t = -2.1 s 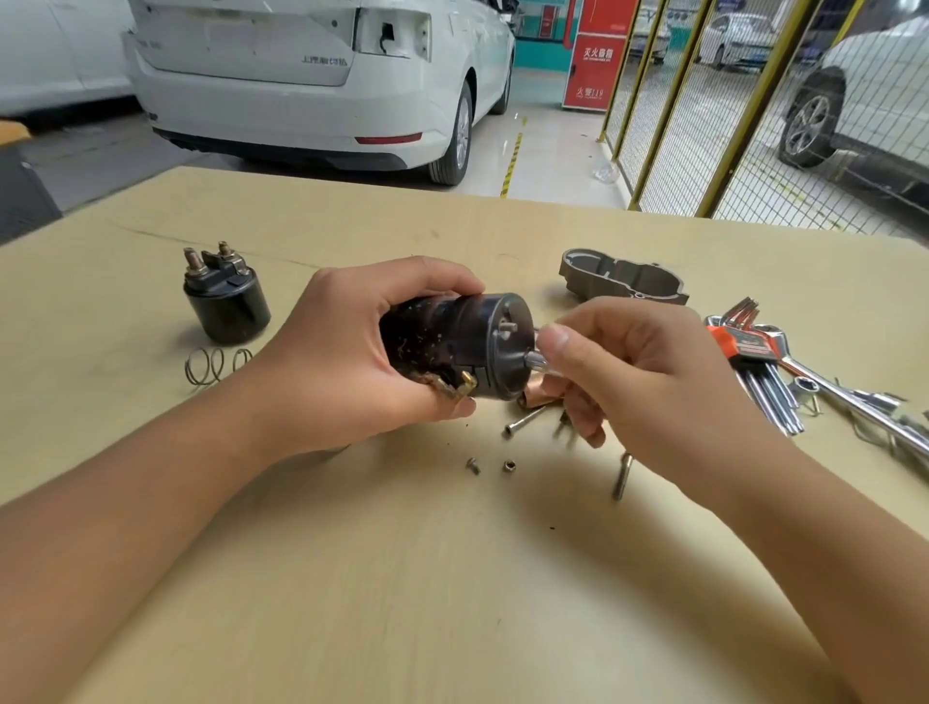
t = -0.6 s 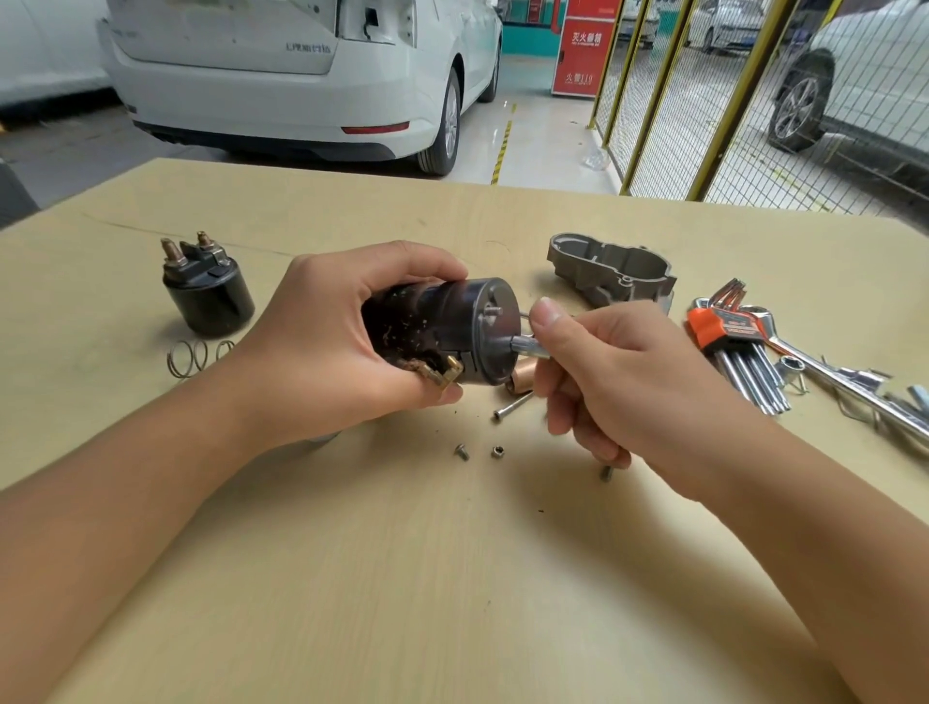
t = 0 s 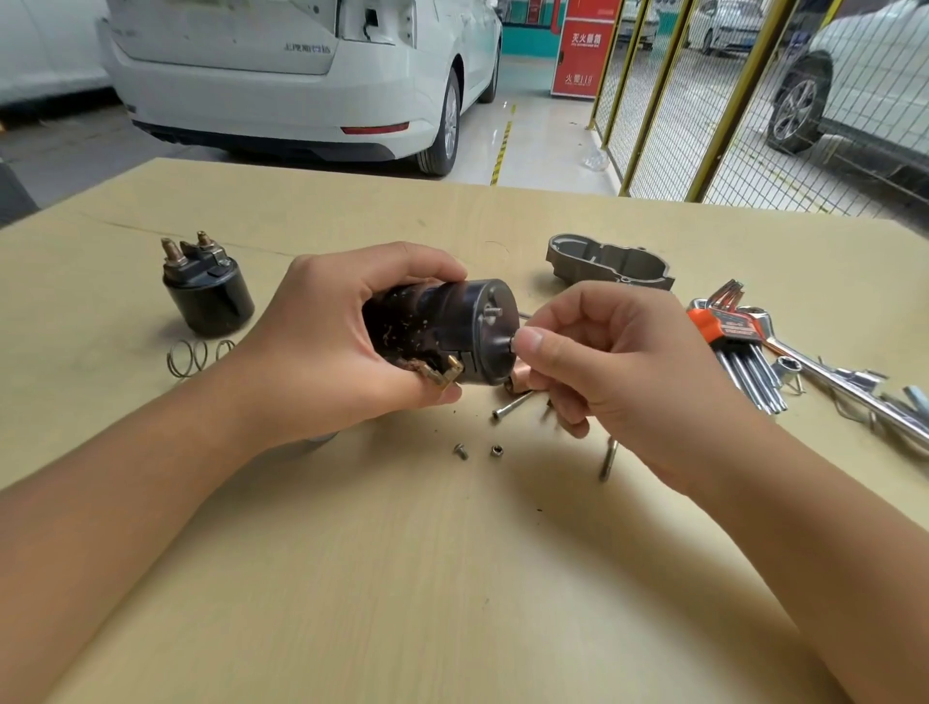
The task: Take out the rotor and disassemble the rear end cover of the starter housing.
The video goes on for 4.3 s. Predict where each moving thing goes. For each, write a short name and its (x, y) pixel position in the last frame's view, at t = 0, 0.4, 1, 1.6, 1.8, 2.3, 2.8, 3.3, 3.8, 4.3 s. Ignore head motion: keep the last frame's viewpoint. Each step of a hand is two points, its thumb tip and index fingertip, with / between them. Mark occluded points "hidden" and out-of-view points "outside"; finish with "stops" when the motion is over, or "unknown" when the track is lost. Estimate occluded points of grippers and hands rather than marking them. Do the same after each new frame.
chrome socket: (560, 355) (581, 361) (581, 360) (586, 357) (587, 356) hidden hidden hidden hidden hidden
right hand: (521, 338)/(528, 353) (547, 313)/(568, 340) (516, 341)/(522, 348) (513, 330)/(527, 372) (511, 335)/(525, 358) (517, 336)/(532, 373) (526, 351)/(531, 350) (515, 338)/(528, 372) (522, 347)/(527, 355) (519, 340)/(530, 376)

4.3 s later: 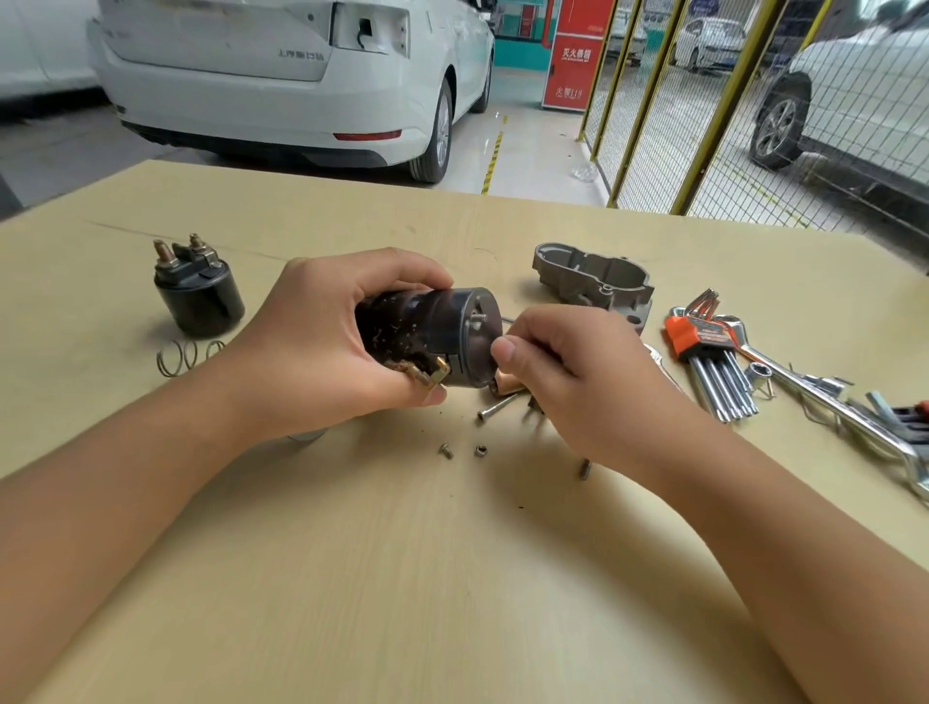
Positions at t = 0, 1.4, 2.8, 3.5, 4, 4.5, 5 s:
black starter motor body: (393, 331) (394, 334) (395, 331) (395, 331) (394, 332) (395, 334) (412, 349)
chrome socket: hidden hidden hidden hidden (551, 423) (524, 525) (524, 525)
right hand: (503, 344)/(514, 378) (500, 340)/(534, 374) (497, 340)/(508, 374) (508, 375)/(525, 384) (517, 450)/(516, 441) (483, 394)/(503, 303) (444, 404)/(446, 304)

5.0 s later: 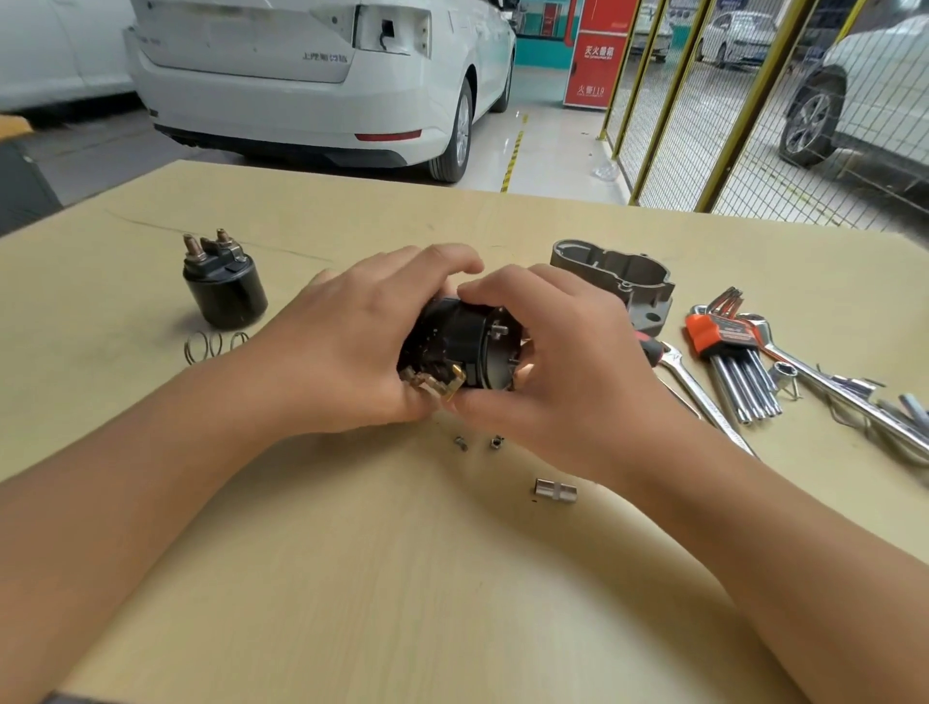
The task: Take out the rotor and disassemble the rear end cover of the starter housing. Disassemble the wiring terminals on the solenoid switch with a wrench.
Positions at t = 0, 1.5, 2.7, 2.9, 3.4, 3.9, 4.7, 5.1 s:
black starter motor body: (428, 341) (430, 333) (283, 197) (295, 199) (343, 223) (405, 345) (389, 354) (373, 342)
round black rear end cover: (491, 345) (502, 549) (576, 396) (568, 403) (570, 401) (541, 432) (467, 519) (499, 449)
left hand: (443, 392)/(481, 277) (443, 377)/(459, 305) (312, 219)/(306, 157) (314, 214)/(314, 163) (377, 267)/(332, 191) (402, 364)/(441, 297) (396, 429)/(441, 323) (268, 217)/(263, 155)
right hand: (458, 396)/(462, 297) (481, 615)/(465, 516) (533, 436)/(564, 354) (529, 443)/(555, 360) (530, 438)/(558, 362) (509, 480)/(530, 394) (431, 560)/(450, 476) (460, 491)/(484, 405)

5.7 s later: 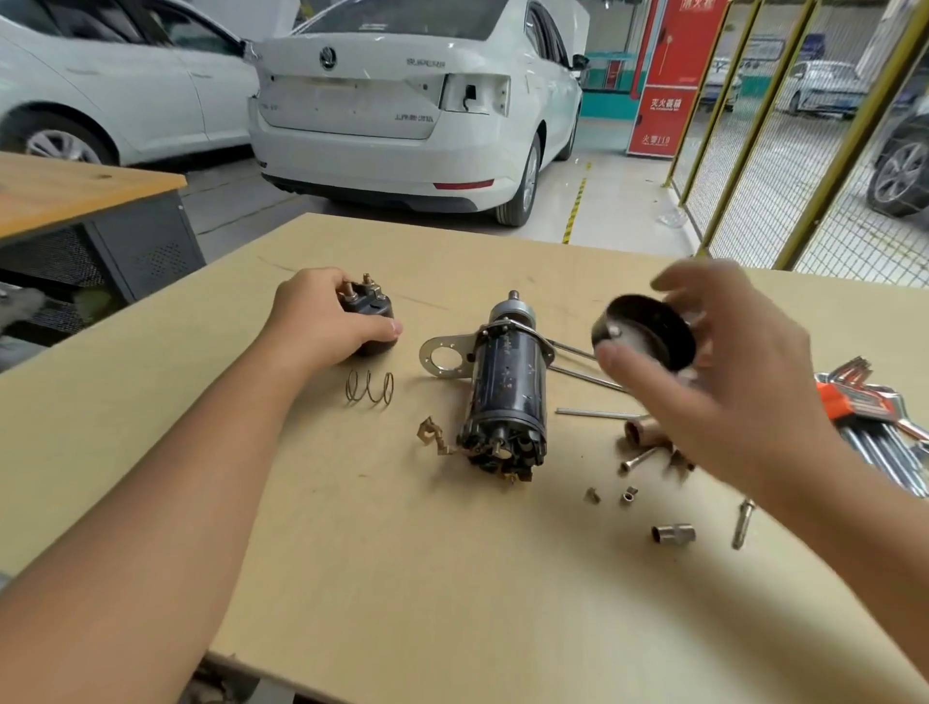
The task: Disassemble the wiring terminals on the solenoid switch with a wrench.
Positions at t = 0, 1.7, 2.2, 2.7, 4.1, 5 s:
round black rear end cover: (644, 337) (587, 400) stops
black solenoid switch: (369, 316) (480, 313) (523, 325) (584, 341) (738, 541) (671, 542)
silver combination wrench: (895, 522) (895, 522) (895, 522) (895, 522) (927, 510) outside
red and black screwdriver: (572, 350) (664, 383) (743, 410) (731, 408) stops
left hand: (403, 325)/(364, 305) (460, 243)/(457, 264) unknown
right hand: (607, 350)/(647, 288) (674, 363)/(648, 361) (848, 434)/(880, 435) (799, 471)/(863, 470) (809, 447)/(853, 460) (856, 370)/(860, 381)

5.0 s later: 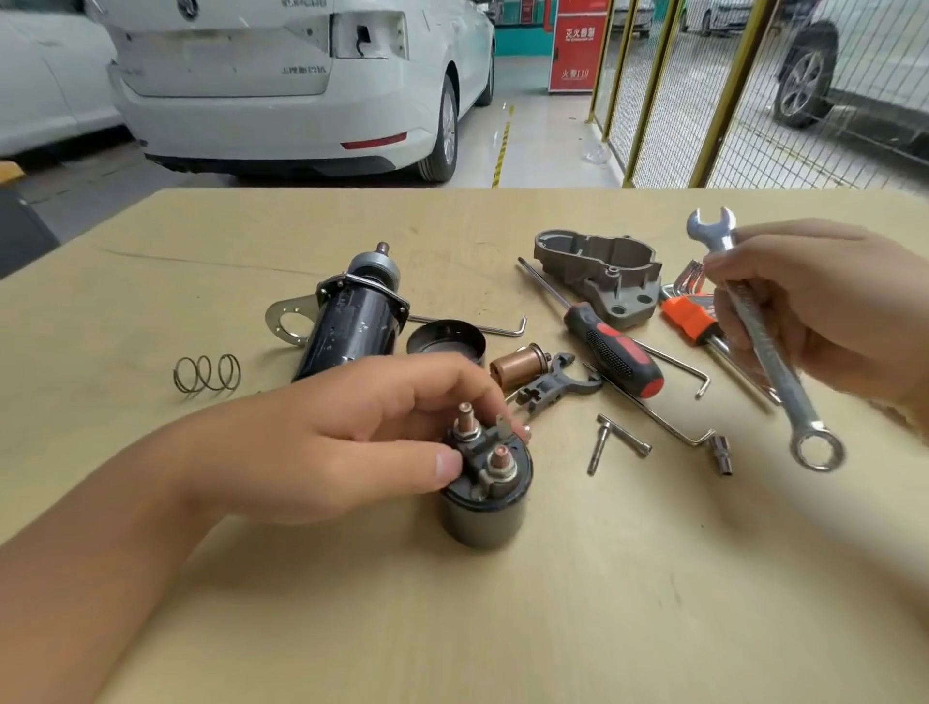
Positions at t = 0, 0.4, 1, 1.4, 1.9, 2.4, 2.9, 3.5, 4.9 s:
black solenoid switch: (486, 486) (497, 496) (525, 510) (537, 516) (537, 529) (527, 525) (529, 506) (520, 487) (520, 500)
silver combination wrench: (765, 345) (744, 369) (704, 530) outside outside outside (581, 542) outside (667, 535)
left hand: (455, 459)/(506, 434) (483, 472)/(471, 445) (517, 475)/(524, 446) (505, 529)/(570, 432) (548, 615)/(574, 474) (562, 637)/(594, 492) (596, 602)/(560, 482) (560, 573)/(558, 460) (516, 533)/(573, 437)
right hand: (696, 273)/(700, 284) (658, 283)/(682, 327) unknown

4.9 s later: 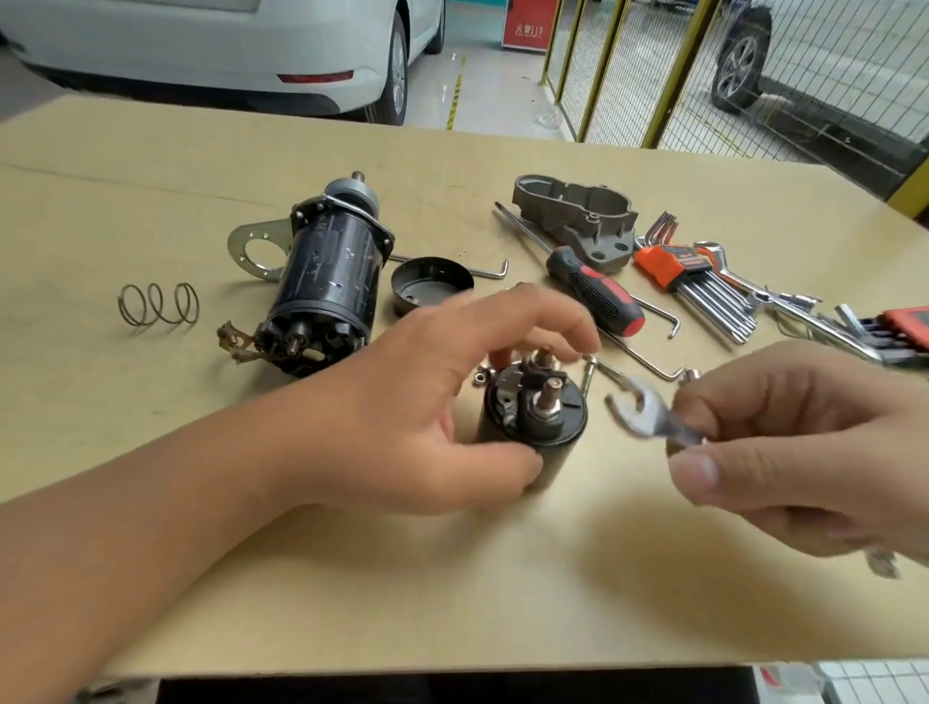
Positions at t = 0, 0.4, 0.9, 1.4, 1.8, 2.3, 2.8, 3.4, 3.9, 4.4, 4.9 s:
black solenoid switch: (533, 421) (539, 449) (532, 434) (526, 429) (531, 428) (529, 412) (530, 400) (527, 380) (526, 383) (522, 376) (532, 386)
silver combination wrench: (690, 435) (715, 402) (698, 412) (672, 234) (647, 250) (635, 272) hidden hidden hidden hidden hidden
left hand: (527, 453)/(587, 358) (555, 391)/(557, 403) (556, 392)/(539, 397) (558, 403)/(550, 405) (526, 362)/(527, 375) (551, 465)/(574, 362) (598, 444)/(560, 333) (589, 381)/(538, 333) (581, 389)/(546, 331) (567, 375)/(545, 311) (627, 416)/(528, 320)
right hand: (683, 494)/(710, 504) (667, 374)/(655, 393) (617, 359)/(612, 346) (630, 217)/(630, 217) (638, 257)/(639, 260) (631, 287)/(629, 264) (596, 353)/(579, 346) (569, 333)/(562, 345) (558, 325)/(576, 360) (566, 315)/(551, 323) (546, 352)/(554, 350)

